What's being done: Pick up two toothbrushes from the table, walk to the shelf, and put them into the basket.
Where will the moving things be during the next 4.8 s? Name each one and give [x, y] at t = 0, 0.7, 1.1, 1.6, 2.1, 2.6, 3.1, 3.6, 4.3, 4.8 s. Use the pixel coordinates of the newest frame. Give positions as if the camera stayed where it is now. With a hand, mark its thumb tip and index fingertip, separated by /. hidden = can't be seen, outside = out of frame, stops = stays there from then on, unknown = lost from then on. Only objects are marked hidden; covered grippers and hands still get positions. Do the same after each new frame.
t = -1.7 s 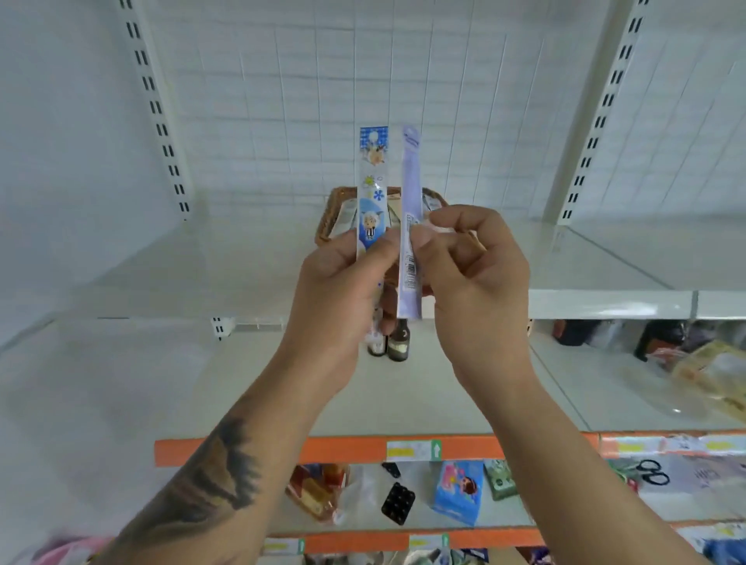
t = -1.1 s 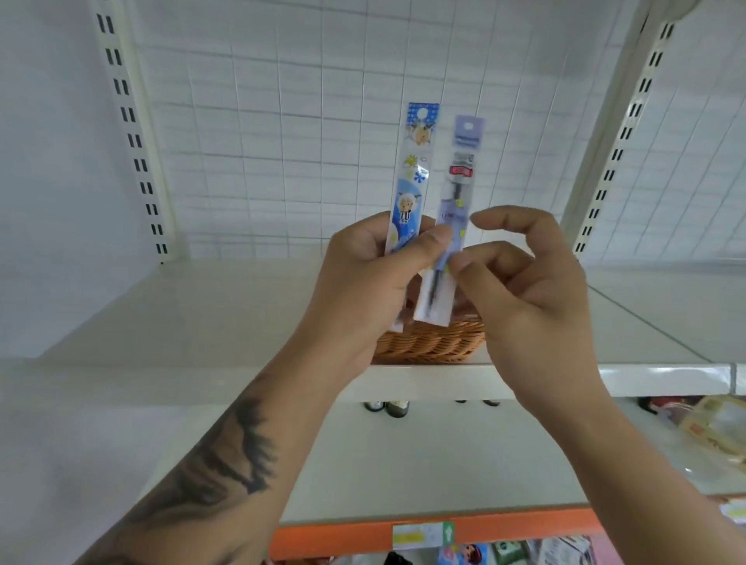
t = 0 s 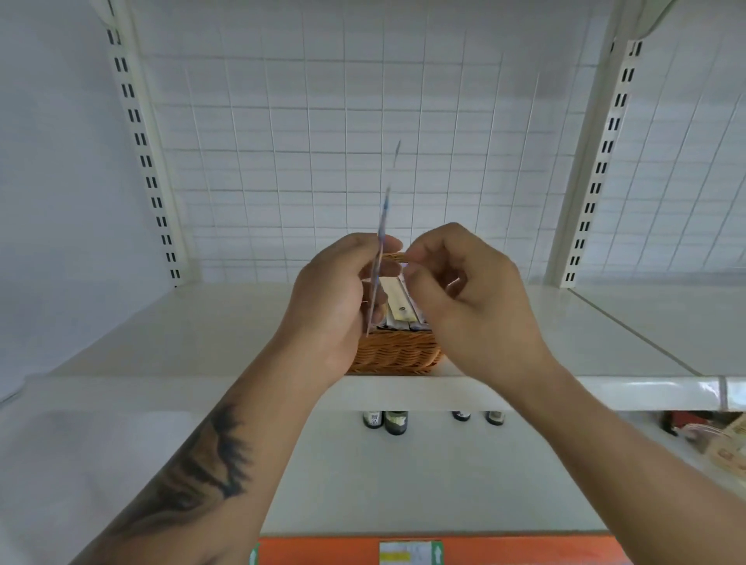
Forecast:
blue cartoon toothbrush pack: [382, 239] [405, 285] [404, 293] [425, 318] hidden hidden hidden hidden hidden hidden
left hand: [374, 245]/[401, 254] [310, 353]/[292, 320] [309, 380]/[297, 367] [321, 496]/[302, 427] outside unknown
right hand: [417, 267]/[409, 266] [418, 274]/[400, 276] [411, 285]/[399, 287] [400, 415]/[408, 364] outside unknown

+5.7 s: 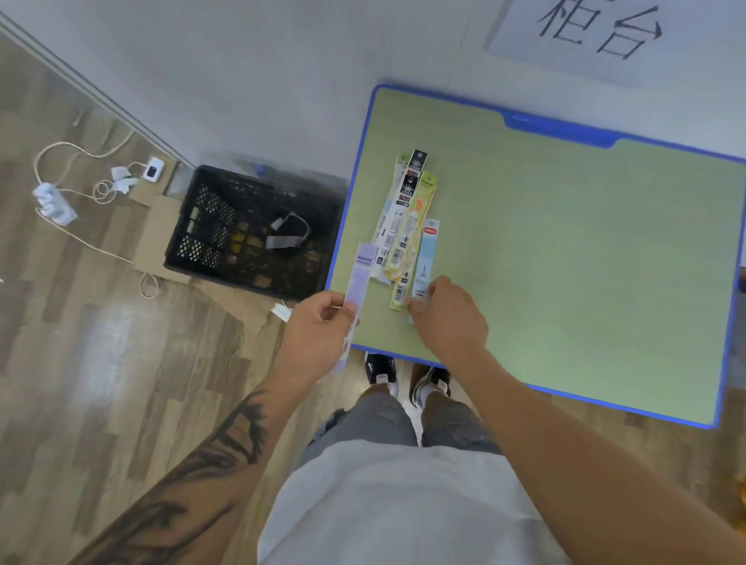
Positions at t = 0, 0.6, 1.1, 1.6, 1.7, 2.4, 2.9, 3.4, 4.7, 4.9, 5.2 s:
purple toothbrush pack: [356, 301] [415, 328] [627, 495] outside outside outside outside outside hidden hidden hidden
light blue toothbrush pack: [424, 268] [471, 302] outside outside outside outside outside hidden hidden hidden hidden
left hand: [351, 300]/[359, 312] [419, 335]/[422, 343] [668, 553]/outside outside outside outside outside unknown
right hand: [414, 297]/[431, 297] [454, 344]/[464, 353] outside outside outside outside outside unknown

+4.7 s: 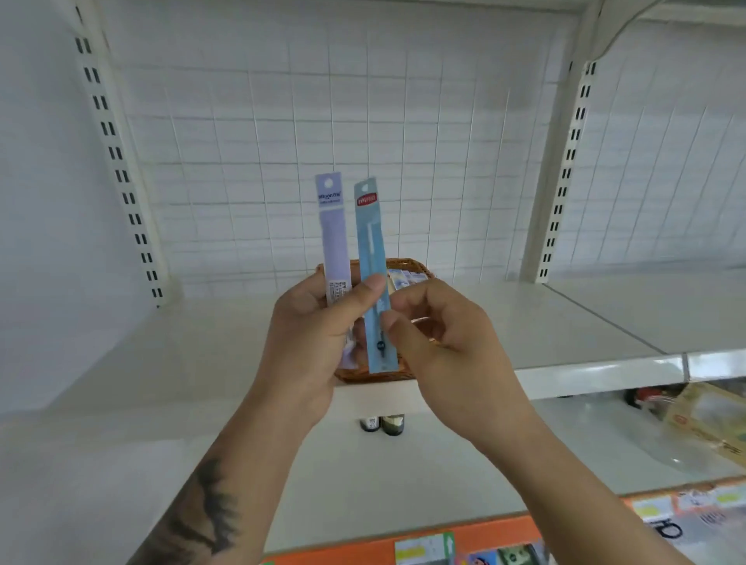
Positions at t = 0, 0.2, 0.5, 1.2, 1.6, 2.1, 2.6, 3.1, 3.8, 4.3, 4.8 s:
purple toothbrush pack: [337, 268] [349, 260] [330, 252] [358, 241] [395, 251] [422, 295] [425, 299] [425, 299] hidden hidden hidden
light blue toothbrush pack: [375, 275] [385, 263] [412, 285] hidden hidden [400, 297] [400, 297] [400, 297] hidden hidden hidden
left hand: [381, 283]/[382, 284] [385, 262]/[385, 274] [345, 251]/[362, 262] [362, 255]/[372, 271] [383, 265]/[406, 271] [317, 387]/[302, 365] [317, 403]/[301, 384] [338, 482]/[311, 421] unknown
right hand: [390, 313]/[388, 313] [398, 281]/[404, 261] [417, 279]/[406, 277] [388, 268]/[387, 268] [404, 281]/[398, 269] [432, 285]/[419, 283] [477, 285]/[468, 292] [469, 442]/[477, 389] unknown

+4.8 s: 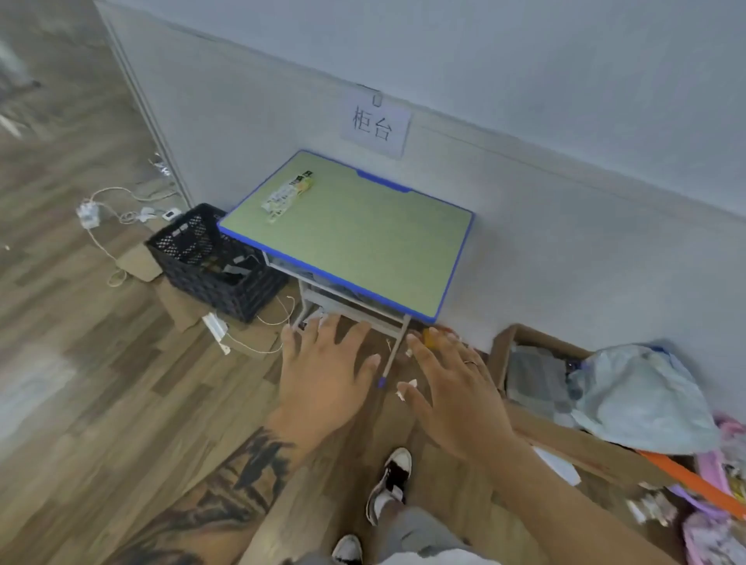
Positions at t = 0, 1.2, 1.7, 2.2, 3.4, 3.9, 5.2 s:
green toothbrush pack with orange footprint: [290, 196] [290, 196] [290, 196] [295, 196] [265, 199] [270, 207] outside
yellow toothbrush pack with purple footprint: hidden [280, 202] [280, 202] [280, 202] [294, 206] [297, 204] outside
left hand: [376, 349]/[366, 315] [286, 224]/[279, 213] [265, 200]/[267, 192] [257, 202]/[262, 197] [262, 200]/[260, 200] [265, 208]/[264, 207] outside
right hand: [401, 379]/[413, 328] [319, 238]/[324, 221] [289, 206]/[301, 211] [286, 200]/[288, 206] [292, 210]/[293, 215] [297, 208]/[301, 215] outside

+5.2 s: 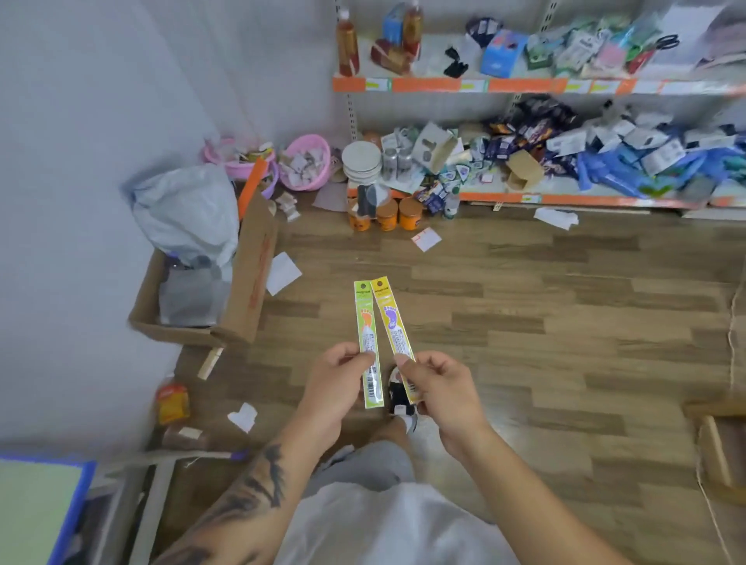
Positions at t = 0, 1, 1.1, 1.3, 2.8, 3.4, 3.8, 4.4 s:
green toothbrush pack with orange footprint: [368, 344] [454, 72] [459, 33] outside outside outside outside outside
yellow toothbrush pack with purple footprint: [396, 338] [497, 47] [495, 17] outside outside outside outside outside
left hand: [371, 357]/[374, 359] [455, 89]/[456, 88] [460, 52]/[461, 51] outside outside outside outside outside
right hand: [393, 357]/[402, 371] [494, 65]/[495, 63] [497, 29]/[493, 36] outside outside outside outside outside

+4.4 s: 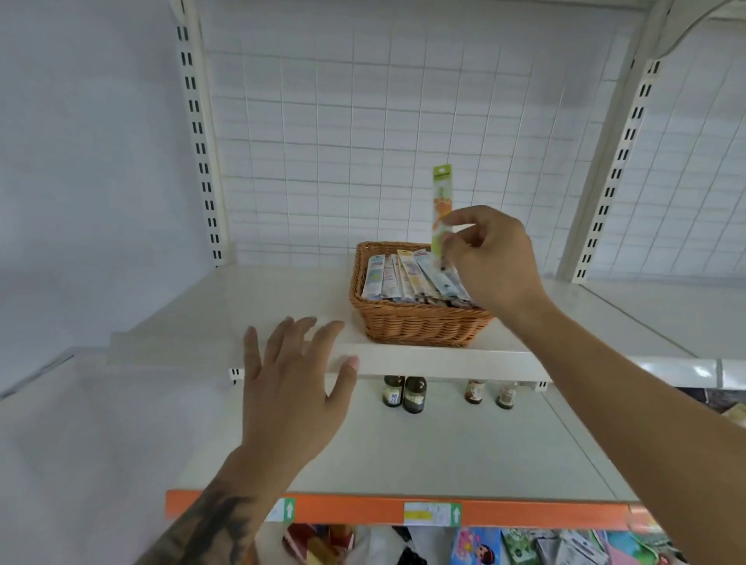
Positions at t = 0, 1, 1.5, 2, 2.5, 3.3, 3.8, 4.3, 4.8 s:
green toothbrush pack with orange footprint: [442, 224] [431, 287] hidden hidden hidden hidden hidden hidden hidden
left hand: [348, 361]/[335, 336] outside/[279, 528] unknown
right hand: [452, 235]/[443, 222] [355, 533]/[351, 476] outside unknown

